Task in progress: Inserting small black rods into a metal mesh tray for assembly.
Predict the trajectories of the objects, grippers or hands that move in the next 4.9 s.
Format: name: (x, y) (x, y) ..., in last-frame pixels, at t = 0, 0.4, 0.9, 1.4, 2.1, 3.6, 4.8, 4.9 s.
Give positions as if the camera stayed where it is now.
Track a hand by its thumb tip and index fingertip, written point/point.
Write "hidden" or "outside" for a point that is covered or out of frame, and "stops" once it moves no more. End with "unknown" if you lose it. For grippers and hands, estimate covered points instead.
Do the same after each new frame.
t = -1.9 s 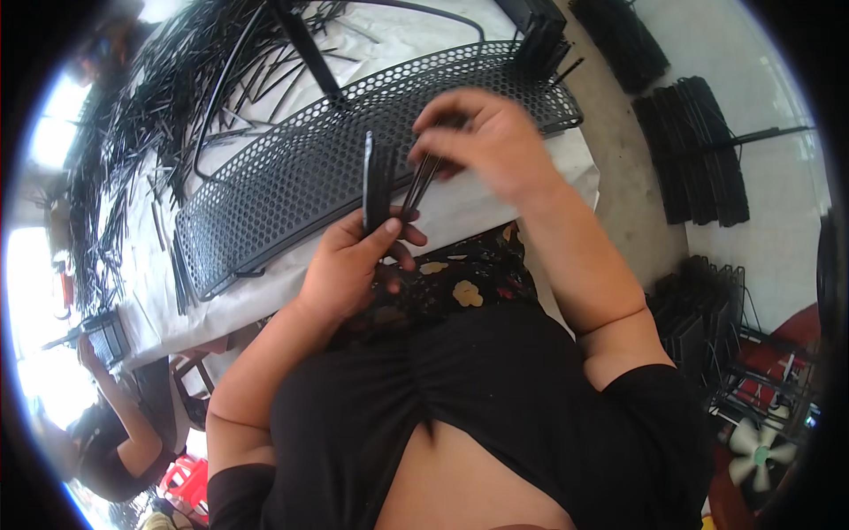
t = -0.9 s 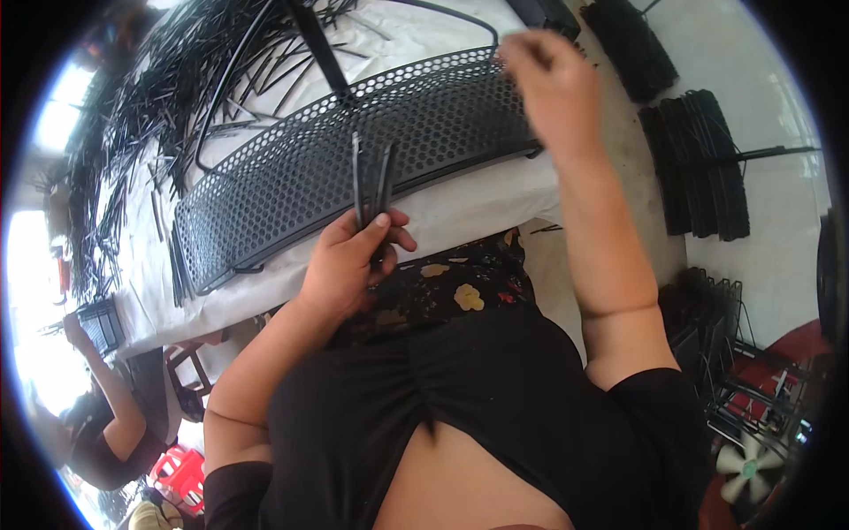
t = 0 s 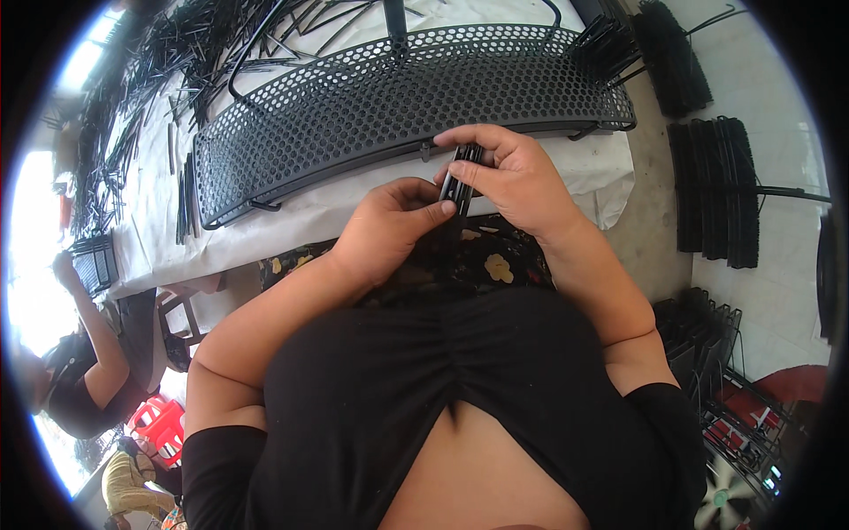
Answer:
small bunch of black rods: (459, 189) (457, 188) (459, 172) (449, 189) (443, 188) (642, 82) (607, 56) (607, 56)
left hand: (448, 203)/(453, 204) (438, 191)/(439, 198) (413, 167)/(408, 167) (431, 192)/(443, 197) (438, 208)/(443, 202) (360, 162)/(369, 128) (353, 161)/(358, 132) (349, 159)/(355, 131)
right hand: (455, 168)/(438, 144) (452, 155)/(442, 135) (455, 150)/(448, 134) (453, 150)/(442, 132) (444, 168)/(431, 146) (663, 81)/(666, 73) (690, 99)/(700, 82) (704, 114)/(717, 100)

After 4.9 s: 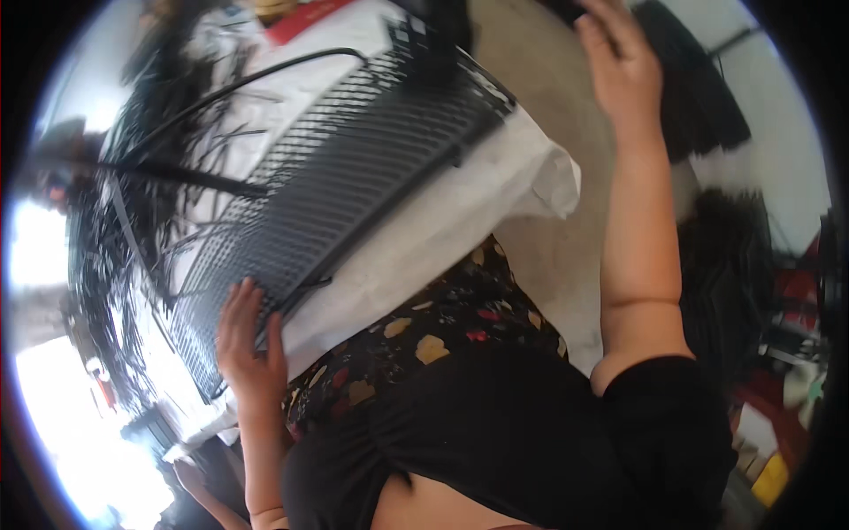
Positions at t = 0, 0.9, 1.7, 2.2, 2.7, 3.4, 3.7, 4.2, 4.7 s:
thin black rod: hidden (546, 220) (589, 191) (539, 4) (490, 7) (475, 19) (467, 29) (473, 49) hidden
left hand: (268, 316)/(256, 294) (322, 283)/(255, 173) (367, 241)/(328, 134) (314, 299)/(260, 224) (302, 291)/(260, 225) (301, 287)/(260, 223) unknown
right hand: (584, 20)/outside (545, 206)/(553, 218) (592, 188)/(610, 169) outside outside (471, 1)/outside (472, 11)/outside (475, 4)/outside (505, 7)/outside

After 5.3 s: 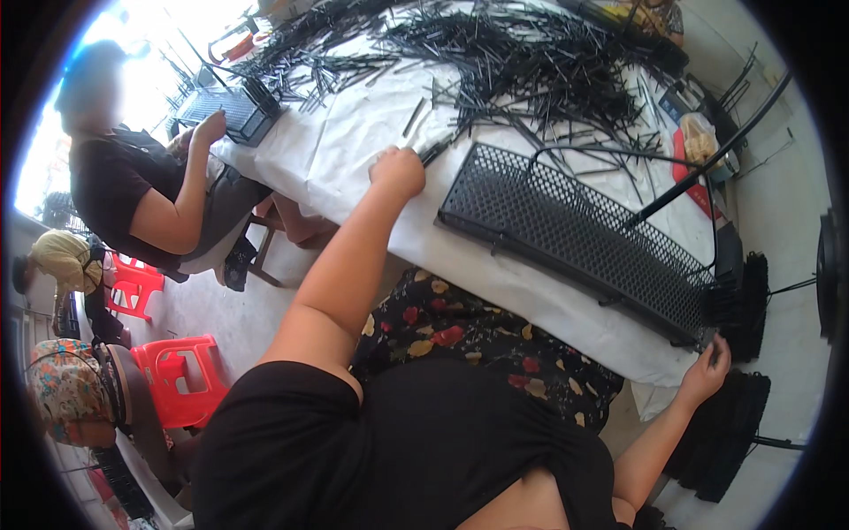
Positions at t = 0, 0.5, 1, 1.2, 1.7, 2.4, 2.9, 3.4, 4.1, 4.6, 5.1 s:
large bunch of black rods: (427, 154) (404, 146) (552, 342) (573, 307) (552, 282) (553, 285) (547, 291) (538, 293) (526, 285) (536, 294) (529, 306)
left hand: (422, 175)/(405, 163) (416, 149)/(413, 156) (550, 363)/(554, 359) (568, 335)/(571, 335) (556, 308)/(564, 306) (555, 302)/(570, 295) (547, 310)/(562, 304) (540, 303)/(556, 309) (526, 295)/(536, 298) (532, 315)/(538, 315) (526, 327)/(534, 328)
right hand: (715, 345)/(719, 339) (716, 342)/(738, 339) (561, 303)/(549, 316) (630, 275)/(615, 262) (576, 290)/(569, 287) (577, 290)/(574, 288) (571, 292)/(567, 289) (561, 284)/(556, 281) (539, 271)/(534, 269) (560, 273)/(568, 248) (569, 295)/(572, 276)

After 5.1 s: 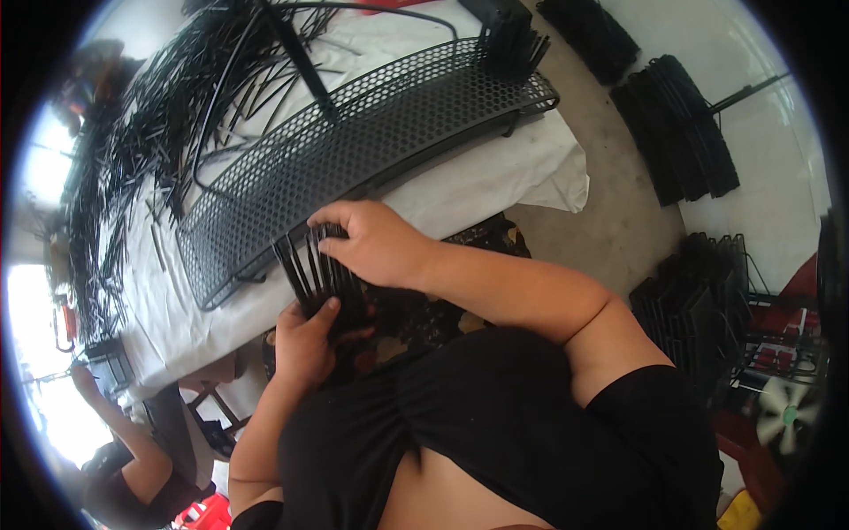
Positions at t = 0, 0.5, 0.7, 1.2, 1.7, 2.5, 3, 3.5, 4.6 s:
large bunch of black rods: (325, 278) (345, 262) (347, 239) (358, 208) (360, 207) (361, 207) (359, 217) (365, 218) (324, 221)
thin black rod: hidden hidden hidden (563, 52) (538, 60) hidden hidden hidden hidden
left hand: (334, 300)/(346, 289) (362, 290)/(368, 281) (367, 269)/(372, 263) (374, 227)/(387, 220) (382, 227)/(392, 221) (371, 223)/(389, 210) (368, 234)/(387, 221) (382, 248)/(395, 237) (355, 240)/(371, 233)
right hand: (322, 243)/(315, 222) (347, 242)/(332, 218) (364, 222)/(358, 186) (577, 38)/(586, 18) (558, 47)/(559, 30) (369, 204)/(364, 205) (360, 213)/(361, 219) (366, 183)/(349, 162) (538, 34)/(539, 20)

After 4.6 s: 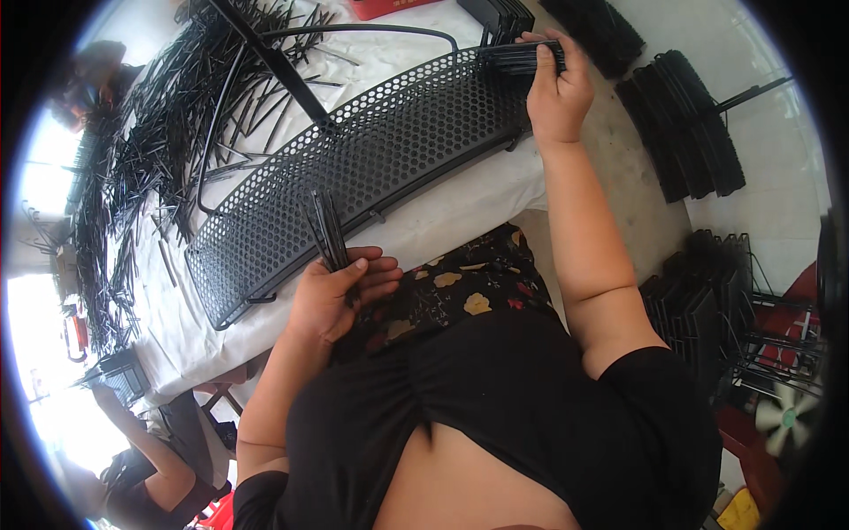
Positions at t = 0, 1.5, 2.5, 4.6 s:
handful of black rods: (521, 58) (545, 58) (525, 58) (522, 52)
right hand: (544, 46)/(545, 31) (576, 46)/(574, 36) (543, 40)/(540, 31) (538, 33)/(535, 27)

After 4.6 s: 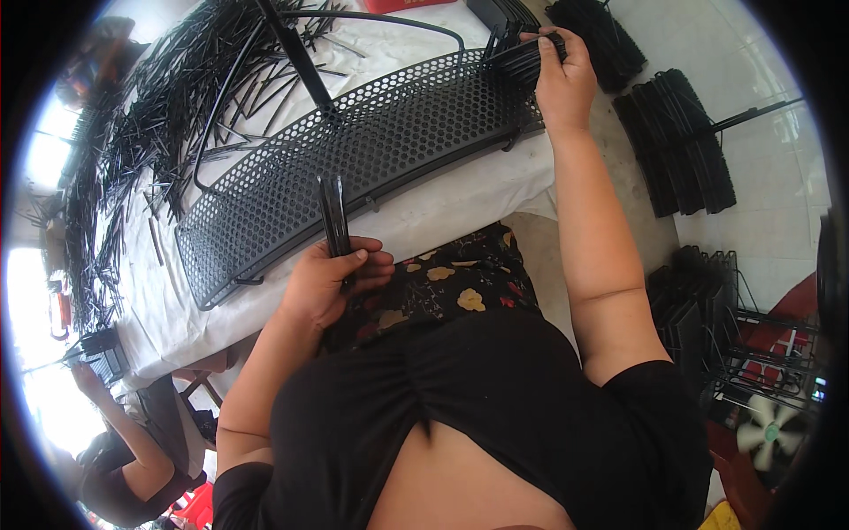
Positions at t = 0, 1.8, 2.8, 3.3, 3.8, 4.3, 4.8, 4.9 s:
large bunch of black rods: hidden (339, 232) (353, 211) (355, 210) (355, 208) (378, 200) (343, 222) (343, 220)
handful of black rods: (527, 56) (503, 49) (506, 58) stops
right hand: (544, 39)/(541, 34) (511, 33)/(506, 24) (484, 85)/(486, 61) (511, 17)/outside (502, 14)/outside (389, 173)/(374, 140) (595, 71)/(604, 62) (600, 74)/(609, 66)

